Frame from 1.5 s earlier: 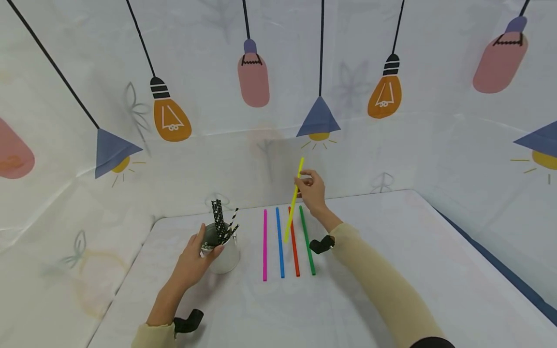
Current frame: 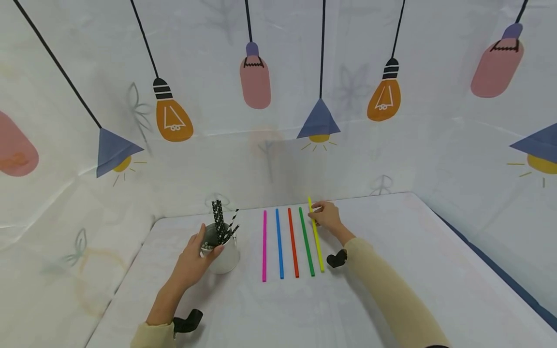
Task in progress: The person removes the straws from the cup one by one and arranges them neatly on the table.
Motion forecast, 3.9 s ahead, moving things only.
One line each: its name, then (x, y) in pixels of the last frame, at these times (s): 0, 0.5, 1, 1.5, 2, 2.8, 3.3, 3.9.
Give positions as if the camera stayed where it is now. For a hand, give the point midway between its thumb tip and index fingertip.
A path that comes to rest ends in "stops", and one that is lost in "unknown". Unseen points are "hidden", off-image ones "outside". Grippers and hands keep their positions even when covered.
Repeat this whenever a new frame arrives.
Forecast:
right hand: (312, 212) (312, 217) (312, 220) (312, 220) (312, 221) (304, 218) (259, 225) (235, 236)

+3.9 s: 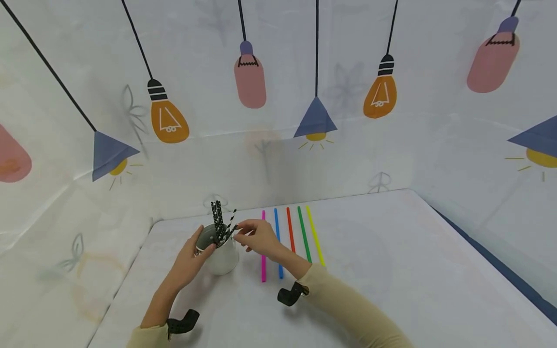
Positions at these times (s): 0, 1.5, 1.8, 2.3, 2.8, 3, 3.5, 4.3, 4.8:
black patterned straw: (229, 235) (265, 203) (301, 199) (324, 203) (330, 210) (331, 214) (328, 222) stops
right hand: (233, 236) (277, 188) (307, 171) (325, 182) (328, 195) (327, 200) (324, 210) (323, 214) (320, 214)

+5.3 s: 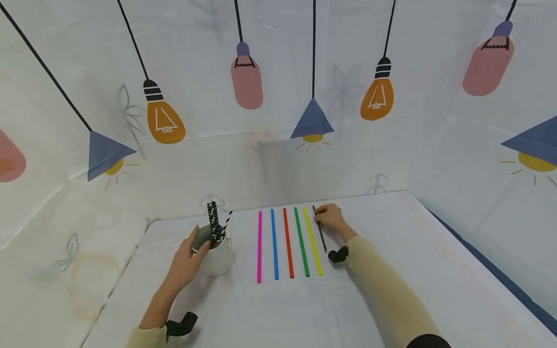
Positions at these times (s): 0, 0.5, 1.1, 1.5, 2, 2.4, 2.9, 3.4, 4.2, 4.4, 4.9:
black and white striped straw: (226, 223) (226, 223) (226, 223) (226, 223) (226, 223) (226, 228) (234, 219) (270, 207) (318, 214) (326, 215) (333, 222)
right hand: (317, 216) (316, 216) (310, 209) (270, 209) (229, 222) (222, 229) (238, 209) (276, 187) (317, 198) (325, 199) (330, 207)

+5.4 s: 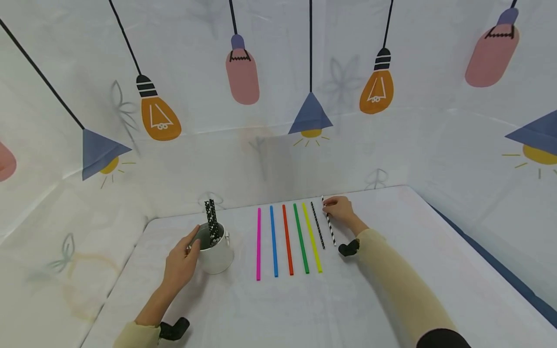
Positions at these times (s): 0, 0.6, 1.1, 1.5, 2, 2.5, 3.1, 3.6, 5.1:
black and white striped straw: (329, 221) (327, 223) (327, 225) (327, 226) (325, 226) (325, 226) (325, 225) (325, 225) (316, 230)
right hand: (325, 208) (323, 209) (323, 211) (323, 212) (323, 212) (324, 212) (323, 212) (324, 210) (213, 249)

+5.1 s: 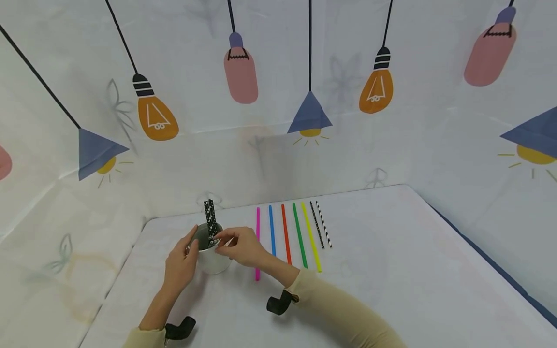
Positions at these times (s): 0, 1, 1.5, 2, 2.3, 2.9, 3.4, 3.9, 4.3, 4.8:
black dotted straw: (215, 243) (227, 233) (284, 226) (323, 219) (335, 218) (344, 220) (339, 221) (335, 223) (333, 225) (330, 224)
right hand: (212, 249) (233, 229) (289, 193) (323, 188) (333, 190) (341, 200) (336, 204) (331, 209) (328, 210) (326, 210)

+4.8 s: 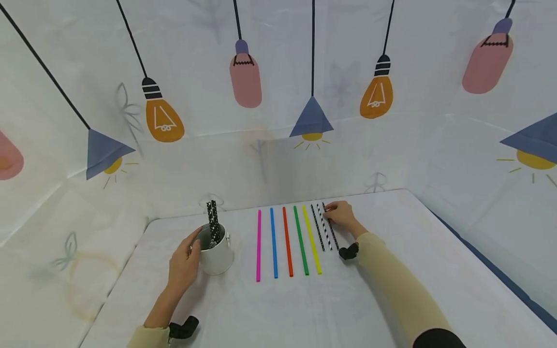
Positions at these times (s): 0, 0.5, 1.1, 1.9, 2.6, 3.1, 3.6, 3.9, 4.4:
black straw with white specks: hidden hidden hidden hidden hidden (213, 244) (223, 236) (231, 229) (284, 210)
right hand: (327, 213) (327, 213) (327, 213) (312, 207) (228, 235) (209, 251) (218, 235) (236, 224) (292, 191)

